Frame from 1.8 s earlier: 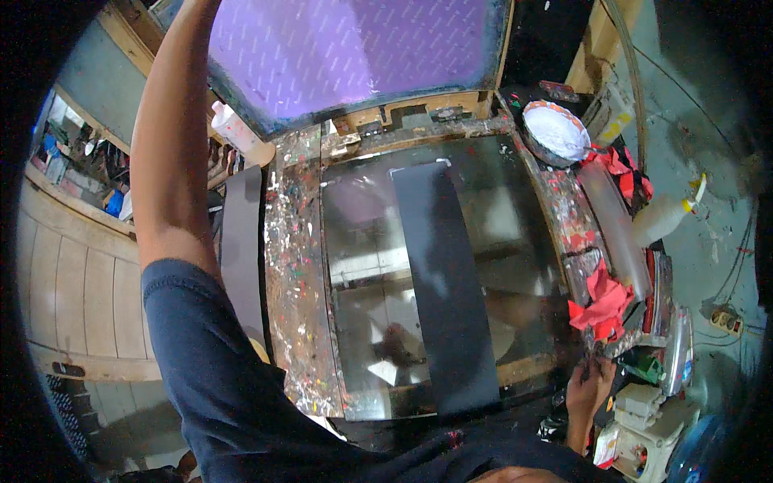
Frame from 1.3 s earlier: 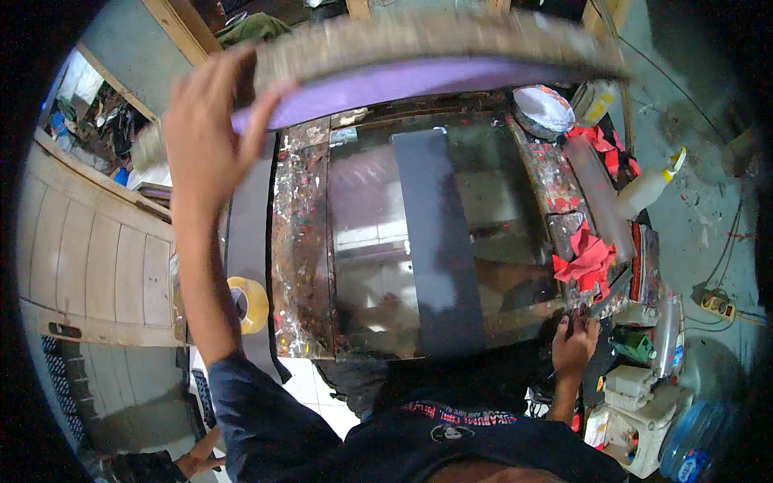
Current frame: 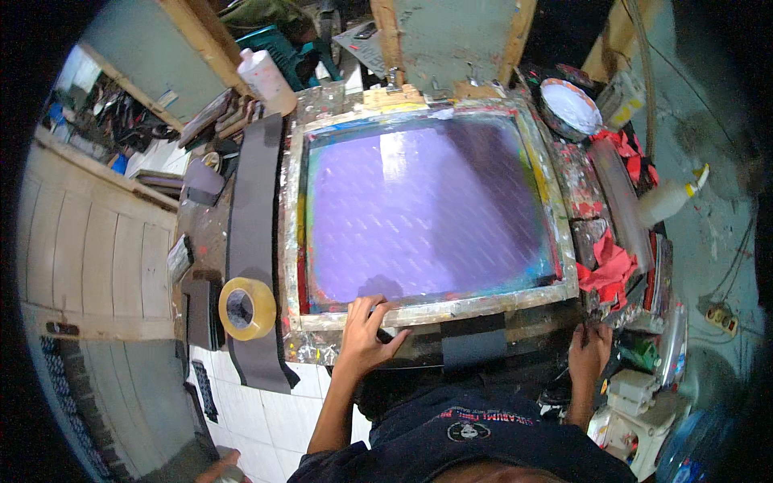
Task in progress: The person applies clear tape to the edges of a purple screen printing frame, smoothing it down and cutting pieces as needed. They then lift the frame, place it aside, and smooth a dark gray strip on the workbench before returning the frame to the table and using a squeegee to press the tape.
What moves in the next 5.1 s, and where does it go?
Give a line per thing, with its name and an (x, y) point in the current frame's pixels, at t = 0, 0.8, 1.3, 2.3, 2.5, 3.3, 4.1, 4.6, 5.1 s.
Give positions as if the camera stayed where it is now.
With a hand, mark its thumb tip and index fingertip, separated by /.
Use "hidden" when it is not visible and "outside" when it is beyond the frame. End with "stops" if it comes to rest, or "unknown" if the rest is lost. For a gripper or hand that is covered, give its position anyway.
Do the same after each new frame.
crumpled red cloth: (606, 270) (606, 270) (606, 270) (606, 270) (603, 267) (664, 272) stops
wooden-handled squeegee: (588, 242) (588, 242) (588, 242) (588, 242) (588, 242) (588, 242) (606, 255) (498, 169) (451, 151)
left hand: (406, 331)/(393, 307) (299, 291)/(280, 275) (195, 250)/(181, 256) (293, 280)/(273, 248) (360, 298)/(346, 262) (381, 314)/(363, 290) (423, 305)/(406, 277) stops
right hand: (583, 329)/(589, 326) (595, 301)/(595, 291) (612, 296)/(611, 285) (614, 313)/(639, 299) (590, 284)/(615, 266) (612, 305)/(631, 284) (599, 285)/(618, 270) (527, 185)/(524, 159) (468, 154)/(462, 132)

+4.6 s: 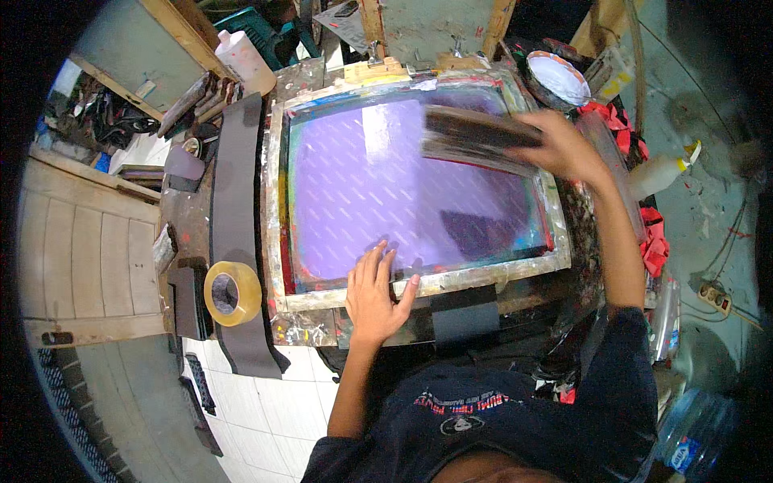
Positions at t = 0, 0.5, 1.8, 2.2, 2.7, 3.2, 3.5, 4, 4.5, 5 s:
wooden-handled squeegee: (481, 136) (432, 122) (595, 261) stops
ink-covered spoon: hidden hidden hidden hidden (566, 87) (579, 100) (576, 86) (455, 74) (438, 92) (441, 108)
left hand: (412, 278)/(390, 252) (413, 279)/(391, 254) (487, 133)/(479, 114) (439, 175)/(433, 145) (400, 181)/(392, 160) (407, 178)/(399, 160) (403, 177)/(395, 159) (401, 176)/(391, 160) (406, 177)/(396, 160) (407, 175)/(397, 160)
right hand: (511, 153)/(507, 126) (449, 125)/(443, 104) (596, 278)/(604, 275) (603, 237)/(616, 242) (565, 89)/(578, 89) (589, 101)/(593, 108) (597, 90)/(602, 100) (492, 82)/(494, 83) (461, 103)/(466, 104) (459, 115)/(462, 124)

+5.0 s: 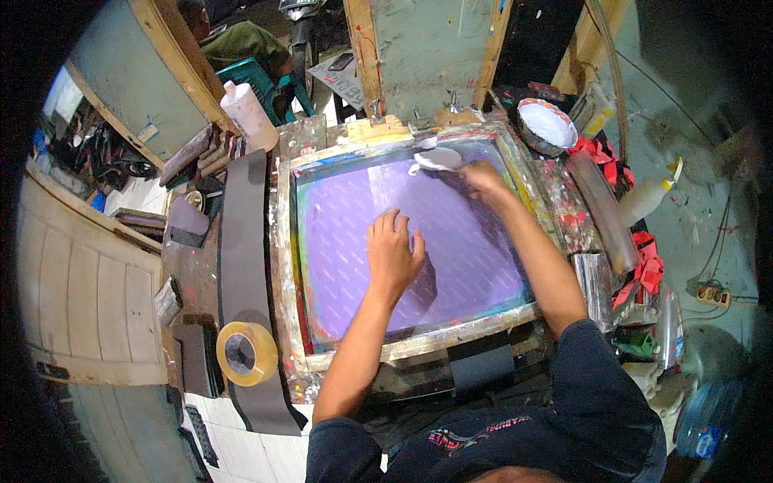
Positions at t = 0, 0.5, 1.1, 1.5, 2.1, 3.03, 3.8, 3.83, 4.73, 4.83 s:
wooden-handled squeegee: (594, 286) (594, 286) (594, 286) (594, 286) (587, 290) (423, 152) (430, 189) (433, 194) (466, 304) (457, 284)
ink-covered spoon: (440, 163) (447, 166) (500, 132) (566, 136) hidden hidden hidden hidden hidden hidden
left hand: (415, 233)/(404, 219) (414, 233)/(404, 219) (407, 232)/(399, 219) (407, 230)/(398, 216) (400, 228)/(389, 215) (403, 229)/(392, 218) (386, 226)/(380, 215) (385, 226)/(379, 214) (384, 220)/(375, 208) (381, 222)/(372, 210)
right hand: (457, 169)/(460, 178) (477, 165)/(482, 174) (528, 139)/(530, 145) (573, 137)/(586, 145) (580, 312)/(617, 287) (446, 154)/(431, 137) (449, 193)/(443, 178) (455, 202)/(447, 188) (485, 305)/(480, 285) (475, 287)/(472, 267)

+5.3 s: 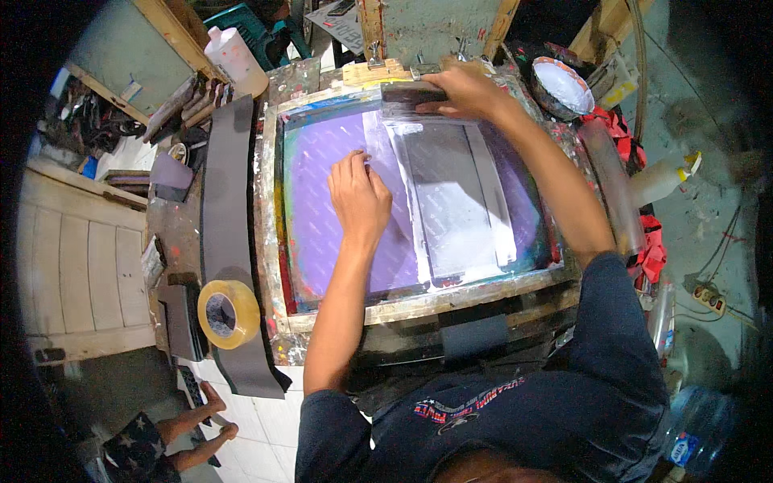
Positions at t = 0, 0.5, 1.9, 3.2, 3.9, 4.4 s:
wooden-handled squeegee: (423, 101) (451, 96) (448, 222) (433, 151) (431, 106) (425, 114)
right hand: (424, 111)/(425, 84) (441, 98)/(453, 74) (468, 219)/(459, 204) (439, 156)/(448, 136) (432, 121)/(431, 99) (438, 122)/(426, 99)

